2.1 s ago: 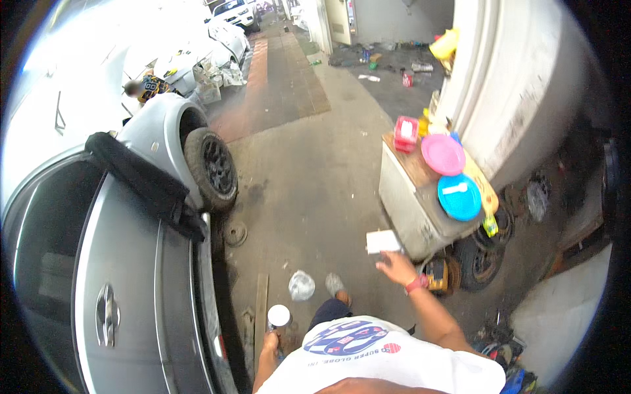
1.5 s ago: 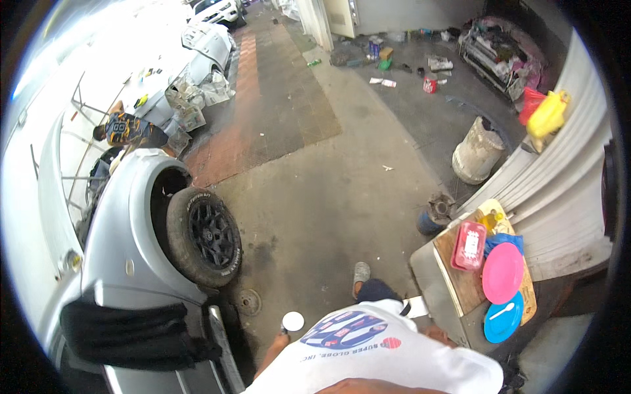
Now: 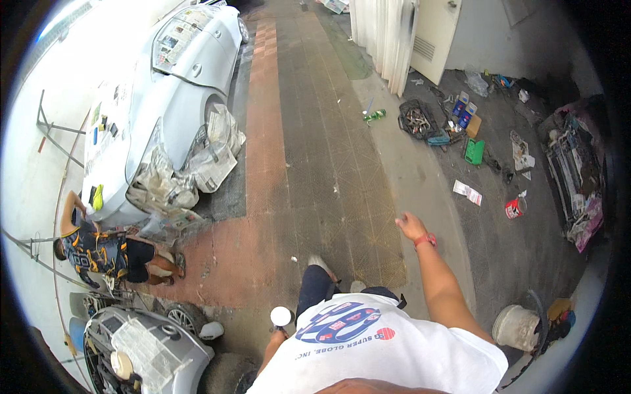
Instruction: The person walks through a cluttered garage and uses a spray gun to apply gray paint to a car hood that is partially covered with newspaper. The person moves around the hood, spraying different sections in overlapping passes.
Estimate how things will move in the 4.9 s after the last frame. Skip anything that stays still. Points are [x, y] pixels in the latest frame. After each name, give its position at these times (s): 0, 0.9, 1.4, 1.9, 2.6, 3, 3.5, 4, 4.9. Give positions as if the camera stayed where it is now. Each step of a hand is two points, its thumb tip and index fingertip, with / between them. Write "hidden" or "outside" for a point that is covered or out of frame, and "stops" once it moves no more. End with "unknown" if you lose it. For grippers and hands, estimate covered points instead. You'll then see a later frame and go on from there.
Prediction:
metal spray gun with white-lidded cup: [280, 319] [247, 139] [259, 97] [254, 55] [276, 27] [284, 12] outside [338, 0] outside
left hand: [282, 332]/[284, 333] [246, 142]/[247, 144] [259, 99]/[260, 103] [254, 56]/[254, 59] [278, 27]/[278, 29] [283, 12]/[284, 14] outside outside/[334, 0] outside
right hand: [396, 223]/[402, 216] [381, 155]/[384, 157] [338, 46]/[344, 47] [341, 67]/[345, 70] [336, 7]/[340, 9] [333, 17]/[336, 21] [352, 2]/[355, 4] [373, 3]/[376, 6] [383, 12]/[385, 15]

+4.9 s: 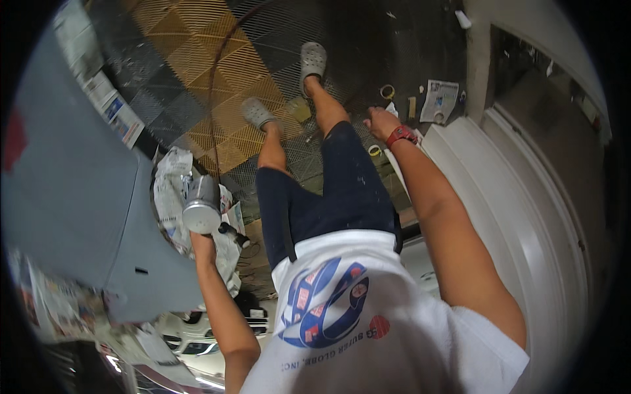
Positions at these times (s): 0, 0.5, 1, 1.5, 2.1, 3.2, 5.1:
metal spray gun with white-lidded cup: [204, 209] [187, 170] [183, 163] [149, 167] [12, 205] hidden hidden
red air hose: [221, 49] [221, 49] [248, 17] outside outside [452, 22] [121, 98]
left hand: [203, 216]/[198, 207] [188, 178]/[187, 176] [183, 170]/[184, 168] [155, 181]/[153, 168] [20, 198]/[24, 190] unknown
right hand: [365, 122]/[370, 113] [327, 147]/[326, 139] [342, 139]/[341, 135] [454, 125]/[450, 124] [481, 78]/[467, 87] [377, 27]/[384, 52] unknown

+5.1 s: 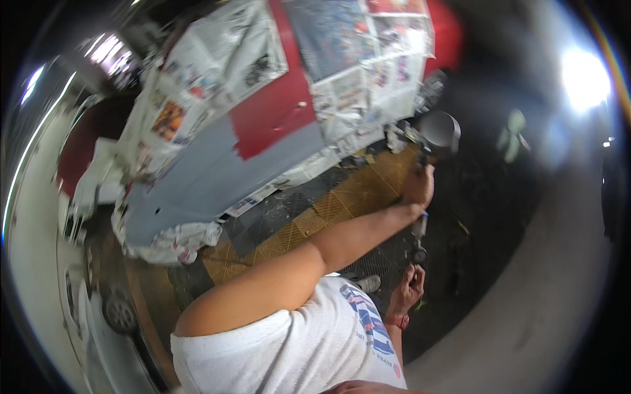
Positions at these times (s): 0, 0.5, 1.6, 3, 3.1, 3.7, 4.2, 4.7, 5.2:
metal spray gun with white-lidded cup: [432, 146] [455, 133] [464, 211] [470, 264] [469, 262] [469, 240] [466, 239] [458, 238] [428, 236]
red air hose: [232, 262] [236, 273] [249, 264] hidden hidden [274, 252] [277, 259] [274, 259] [260, 256]
left hand: [421, 163]/[420, 168] [452, 149]/[447, 157] [449, 201]/[459, 211] [405, 290]/[428, 279] [407, 289]/[429, 277] [426, 284]/[431, 284] [426, 285]/[430, 284] [422, 283]/[424, 285] [401, 285]/[402, 287]
right hand: [409, 266]/[408, 265] [422, 257]/[409, 260] [435, 220]/[449, 206] [463, 260]/[452, 261] [464, 259]/[452, 259] [463, 242]/[446, 247] [460, 242]/[443, 246] [451, 239]/[435, 245] [420, 236]/[411, 242]

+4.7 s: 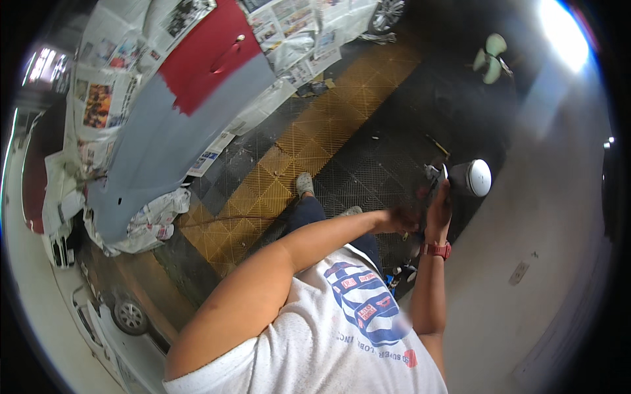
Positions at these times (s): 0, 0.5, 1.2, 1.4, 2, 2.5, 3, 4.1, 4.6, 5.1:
metal spray gun with white-lidded cup: [456, 179] [422, 175] [288, 190] [250, 202] [191, 207] [196, 181] [220, 171] [231, 168] [225, 174] [190, 193]
red air hose: [246, 218] [231, 216] [191, 240] [190, 244] [164, 226] [217, 176] [238, 172] [248, 169] [238, 178] [204, 188]
left hand: [417, 228]/[418, 229] [393, 231]/[394, 233] [272, 257]/[284, 251] [242, 269]/[247, 269] [201, 255]/[224, 263] [192, 193]/[191, 189] [190, 169]/[186, 164] [223, 125]/[219, 116] [176, 185]/[174, 179] [157, 200]/[156, 195]
right hand: [448, 181]/[429, 185] [412, 176]/[401, 181] [274, 204]/[286, 204] [241, 219]/[253, 220] [191, 226]/[195, 217] [190, 196]/[193, 191] [210, 184]/[213, 181] [220, 180]/[224, 178] [216, 186]/[222, 183] [185, 208]/[189, 203]

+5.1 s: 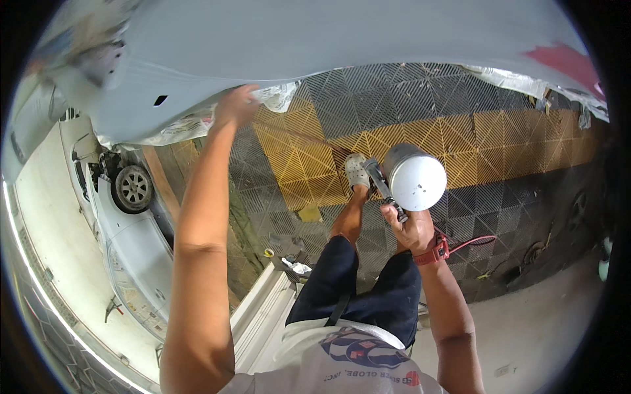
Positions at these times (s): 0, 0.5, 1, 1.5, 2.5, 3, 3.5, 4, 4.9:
metal spray gun with white-lidded cup: [402, 179] [363, 198] [320, 209] [227, 246] [320, 359] [352, 303] [448, 192] [399, 116] [488, 128]
red air hose: [473, 241] [443, 297] [231, 199] [194, 248] [264, 353] [332, 263] [374, 194] [358, 166] [393, 183]
left hand: [259, 99]/[255, 85] [192, 111]/[187, 98] [338, 284]/[354, 271] [327, 297]/[334, 292] [407, 331]/[410, 323] [409, 308]/[413, 304] [392, 287]/[385, 264] [385, 285]/[377, 270] [383, 285]/[376, 275]
right hand: [380, 209]/[386, 195] [333, 231]/[340, 211] [294, 261]/[309, 225] [225, 287]/[250, 268] [323, 380]/[343, 350] [349, 337]/[351, 313] [424, 216]/[432, 190] [377, 129]/[376, 124] [468, 131]/[461, 129]

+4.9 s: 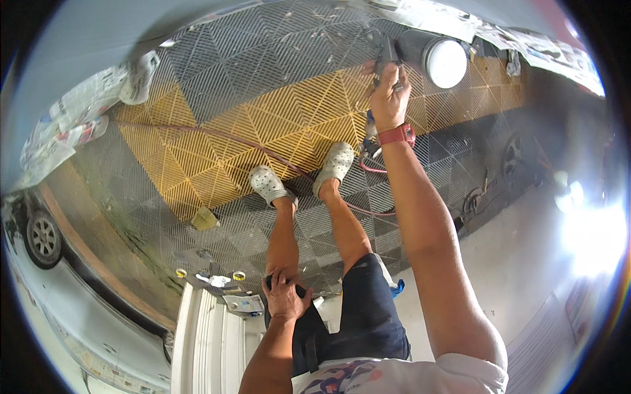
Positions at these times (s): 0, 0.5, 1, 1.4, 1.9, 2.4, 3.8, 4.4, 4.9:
metal spray gun with white-lidded cup: [419, 57] [431, 70] [465, 57] [489, 72] [506, 75] [345, 47] [522, 76] [534, 79] [369, 31]
red air hose: [281, 160] [336, 162] [377, 162] [368, 158] [383, 155] [309, 142] [342, 166] [341, 169] [286, 165]
left hand: [311, 290]/[298, 280] [304, 288]/[289, 277] [303, 281]/[290, 268] [306, 279]/[292, 267] [307, 281]/[294, 268] stops
right hand: [389, 63]/[374, 66] [411, 78]/[394, 78] [450, 60]/[432, 56] [498, 68]/[484, 68] [493, 72]/[476, 70] [317, 71]/[318, 54] [519, 75]/[493, 71] [531, 73]/[505, 70] [332, 57]/[332, 59]

